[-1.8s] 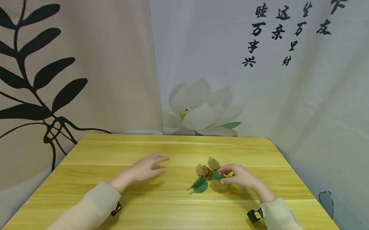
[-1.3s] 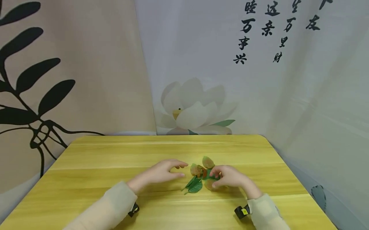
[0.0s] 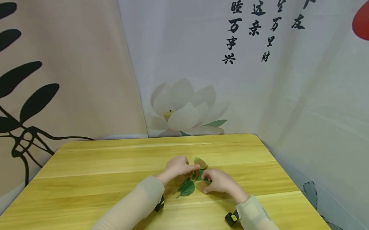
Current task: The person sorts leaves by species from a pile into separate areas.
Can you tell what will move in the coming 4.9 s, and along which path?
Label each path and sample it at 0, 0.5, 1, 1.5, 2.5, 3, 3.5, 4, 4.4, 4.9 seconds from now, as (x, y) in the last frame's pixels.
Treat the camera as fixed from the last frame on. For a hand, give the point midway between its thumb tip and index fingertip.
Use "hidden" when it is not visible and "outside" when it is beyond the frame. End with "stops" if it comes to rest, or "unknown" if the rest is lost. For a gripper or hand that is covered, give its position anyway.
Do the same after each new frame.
red-orange leaf: (195, 173) (194, 173) (194, 169) (195, 167) (192, 168) (190, 167) (185, 164) (168, 158) (143, 157) (103, 165)
red-orange leaf: (202, 186) (203, 186) (204, 184) (209, 178) (207, 183) (205, 185) stops
left hand: (190, 171) (191, 172) (189, 167) (188, 166) (185, 167) (185, 167) (180, 164) (164, 157) (140, 155) (100, 163)
right hand: (199, 185) (199, 185) (200, 185) (206, 176) (203, 179) (201, 183) stops

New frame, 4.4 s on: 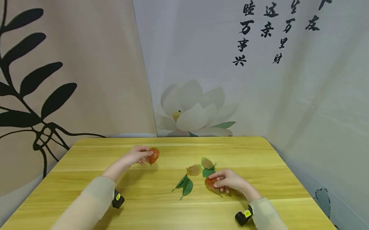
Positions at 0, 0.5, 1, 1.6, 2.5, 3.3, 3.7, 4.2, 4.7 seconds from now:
red-orange leaf: (153, 155) (114, 161) (97, 165) stops
red-orange leaf: (212, 185) (212, 183) (211, 183) (208, 174) (156, 150) (126, 158) (119, 163) (118, 164) (114, 165)
left hand: (150, 153) (112, 159) (96, 165) (95, 163) (97, 165) stops
right hand: (207, 182) (207, 181) (207, 180) (203, 173) (152, 147) (122, 157) (115, 161) (114, 164) (111, 165)

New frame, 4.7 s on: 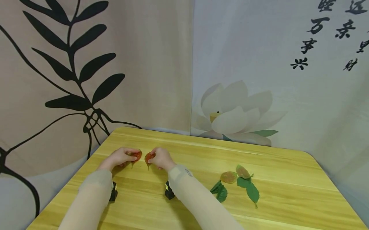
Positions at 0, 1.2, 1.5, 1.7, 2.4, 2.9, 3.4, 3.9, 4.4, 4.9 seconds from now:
red-orange leaf: (229, 177) (229, 177) (229, 177) (229, 177) (229, 177) (233, 174) (228, 172) (227, 171) (227, 166) (224, 165)
red-orange leaf: (243, 172) (243, 172) (243, 172) (243, 172) (243, 172) (246, 166) (245, 168) (251, 170) (254, 175) (254, 176)
left hand: (135, 154) (127, 143) (142, 136) (173, 144) (238, 174) (236, 179) (230, 177) (226, 172) (227, 165) (224, 162)
right hand: (146, 157) (173, 148) (203, 154) (224, 155) (236, 165) (237, 169) (240, 172) (248, 162) (250, 170) (251, 171)

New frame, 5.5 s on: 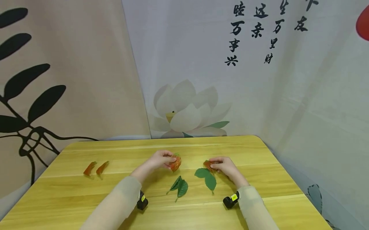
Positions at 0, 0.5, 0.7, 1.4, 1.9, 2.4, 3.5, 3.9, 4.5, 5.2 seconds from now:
red-orange leaf: (175, 162) (172, 163) (169, 164) (154, 168) (137, 172) (129, 169) (121, 162) stops
left hand: (172, 158) (169, 160) (166, 160) (152, 165) (134, 168) (127, 165) (120, 159) (119, 162) stops

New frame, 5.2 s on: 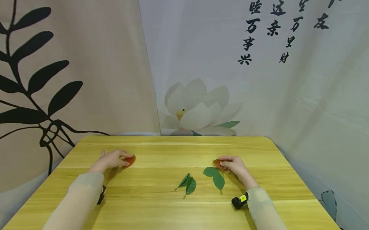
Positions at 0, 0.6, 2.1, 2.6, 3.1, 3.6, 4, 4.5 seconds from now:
red-orange leaf: (219, 164) (197, 154) (142, 160) (141, 161) (141, 161) (140, 160) (141, 160) (145, 159)
left hand: (128, 159) (128, 160) (126, 160) (126, 160) (126, 160) (127, 158) (126, 155) (130, 151)
right hand: (216, 161) (194, 151) (139, 156) (138, 160) (138, 161) (138, 157) (138, 155) (143, 154)

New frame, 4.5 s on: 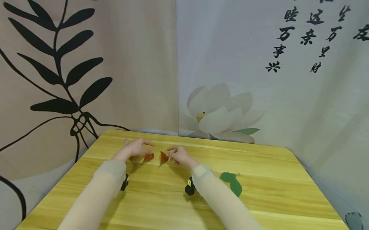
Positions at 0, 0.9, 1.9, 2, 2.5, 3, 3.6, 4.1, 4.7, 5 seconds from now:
pair of green leaves: (208, 187) (208, 187) (208, 187) (210, 188) (208, 186) (204, 184) (203, 180) (203, 180) (203, 179) (200, 178)
green leaf: (236, 187) (236, 187) (236, 187) (237, 188) (237, 188) (238, 188) (239, 189) (245, 186) stops
left hand: (151, 148) (198, 165) (205, 185) (205, 185) (204, 184) (202, 181) (200, 176) (201, 176) (201, 175) (196, 173)
right hand: (163, 152) (221, 162) (234, 181) (234, 182) (234, 184) (234, 185) (235, 185) (238, 180) (235, 185) (236, 182)

